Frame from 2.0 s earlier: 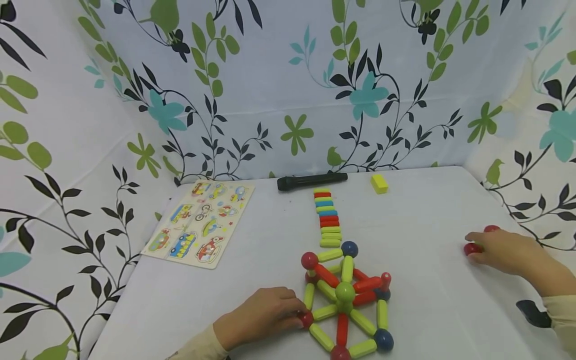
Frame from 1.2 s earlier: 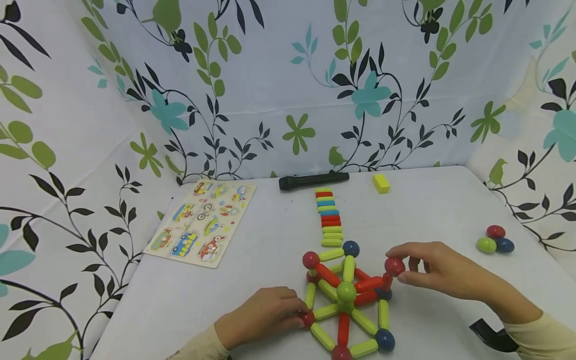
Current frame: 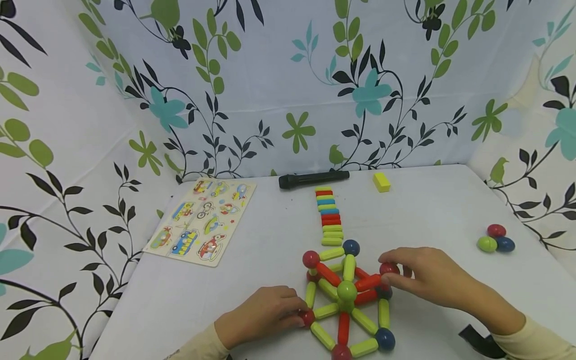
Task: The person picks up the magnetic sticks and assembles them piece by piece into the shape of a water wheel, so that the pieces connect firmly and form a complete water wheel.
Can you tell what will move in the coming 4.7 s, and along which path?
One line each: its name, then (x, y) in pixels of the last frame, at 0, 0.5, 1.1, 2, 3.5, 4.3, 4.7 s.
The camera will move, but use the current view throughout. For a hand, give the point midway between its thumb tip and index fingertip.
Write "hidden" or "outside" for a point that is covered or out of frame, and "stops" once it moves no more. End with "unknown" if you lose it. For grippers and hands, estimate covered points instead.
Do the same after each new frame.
lime green magnetic stick: (332, 241) (332, 241) (332, 241) (331, 240) (369, 260) stops
left hand: (302, 319) (302, 319) (302, 319) (301, 319) (301, 318) (297, 295) (302, 261)
right hand: (373, 272) (371, 273) (350, 236) (333, 240) (368, 262) (374, 259) (385, 319)

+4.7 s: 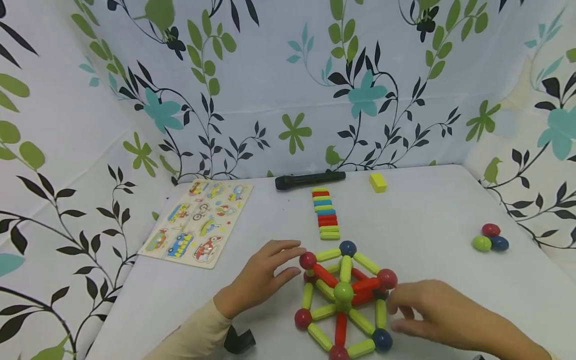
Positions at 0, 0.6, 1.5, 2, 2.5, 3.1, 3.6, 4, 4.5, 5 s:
red magnetic ball: (386, 279) (383, 269) (344, 241) stops
lime green magnetic stick: (366, 263) (361, 258) (326, 248) stops
lime green magnetic stick: (329, 236) (329, 236) (329, 236) (328, 234) (329, 233) (377, 260) (375, 269) stops
lime green magnetic stick: (328, 229) (328, 229) (328, 229) (328, 229) (328, 229) (328, 229) (328, 229) (328, 229) (328, 229) (376, 240)
left hand: (299, 262) (303, 270) (303, 292) (302, 282) stops
right hand: (382, 319) (374, 335) (352, 244) (330, 239) (333, 236) (371, 260) (367, 248) (327, 232) (330, 230) (371, 246)

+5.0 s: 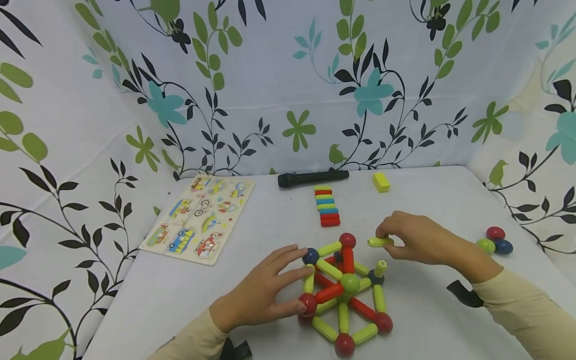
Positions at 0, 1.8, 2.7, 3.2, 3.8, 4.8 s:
lime green magnetic stick: (381, 242) (369, 273) stops
lime green magnetic ball: (485, 246) hidden (387, 262) stops

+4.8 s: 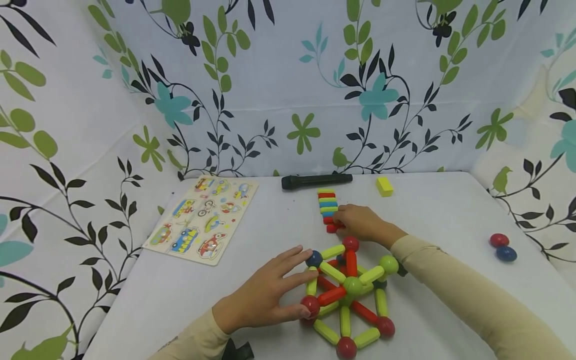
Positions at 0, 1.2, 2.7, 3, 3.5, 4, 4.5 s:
magnetic stick-and-ball wheel assembly: (349, 293) hidden (351, 292) (351, 292) (350, 284) (350, 278) (348, 279)
red magnetic ball: (351, 244) (351, 244) (351, 244) (351, 244) (337, 236) (314, 249) (309, 266)
lime green magnetic stick: (332, 251) (332, 251) (332, 251) (332, 251) (325, 250) (318, 269) (324, 284)
lime green magnetic stick: (371, 275) (371, 275) (371, 275) (371, 275) (368, 260) (349, 244) (337, 244)
lime green magnetic ball: (389, 265) (389, 265) (389, 265) (389, 265) (380, 245) (344, 227) (323, 231)
red magnetic stick: (333, 228) (371, 252) (370, 255) (370, 255) (358, 241) (329, 238) (317, 247)
right hand: (333, 230) (365, 253) (380, 289) (373, 331) (378, 302) (366, 260) (351, 249)

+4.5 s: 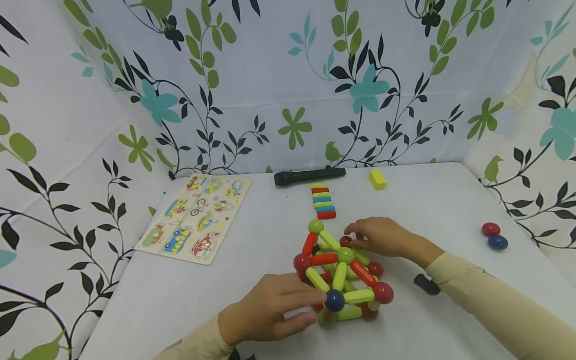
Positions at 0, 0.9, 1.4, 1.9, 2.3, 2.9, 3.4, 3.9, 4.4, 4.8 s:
magnetic stick-and-ball wheel assembly: (342, 274) (341, 274) (341, 272) (339, 273) (338, 273) (339, 273) (341, 259) stops
red magnetic ball: (302, 263) (302, 264) (307, 276) (311, 281) (311, 281) (310, 284) (314, 292) stops
lime green magnetic stick: (318, 280) (318, 281) (329, 286) (334, 288) (334, 288) (335, 289) (339, 296) stops
lime green magnetic stick: (330, 240) (331, 242) (322, 243) (318, 244) (318, 244) (318, 246) (317, 249) (317, 282) stops
lime green magnetic ball: (316, 227) (316, 227) (303, 235) (298, 240) (298, 240) (298, 242) (296, 247) (295, 281) stops
red magnetic stick: (310, 244) (310, 245) (304, 255) (304, 260) (304, 260) (304, 262) (305, 269) hidden hidden hidden
left hand: (316, 301) (299, 238) (293, 254) (282, 242) (285, 239) (289, 239) (289, 235) (289, 256) (290, 262) (289, 263)
right hand: (344, 244) (376, 312) (374, 294) (385, 260) (377, 260) (376, 256) (378, 248) (379, 259) (377, 259) (380, 244)

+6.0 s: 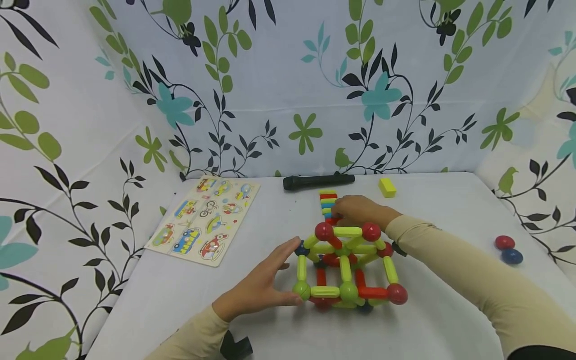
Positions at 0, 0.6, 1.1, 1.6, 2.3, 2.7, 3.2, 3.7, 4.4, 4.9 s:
red magnetic stick: (332, 222) (342, 219) (391, 213) (384, 257) (379, 255) stops
light blue magnetic stick: (328, 216) (328, 216) (328, 216) (328, 216) (328, 216) (328, 216) (330, 216) (329, 218) (372, 204) (406, 241)
right hand: (333, 226) (341, 224) (385, 219) (378, 252) (377, 245) (359, 216) (328, 218) (327, 220) (368, 210) (398, 246)

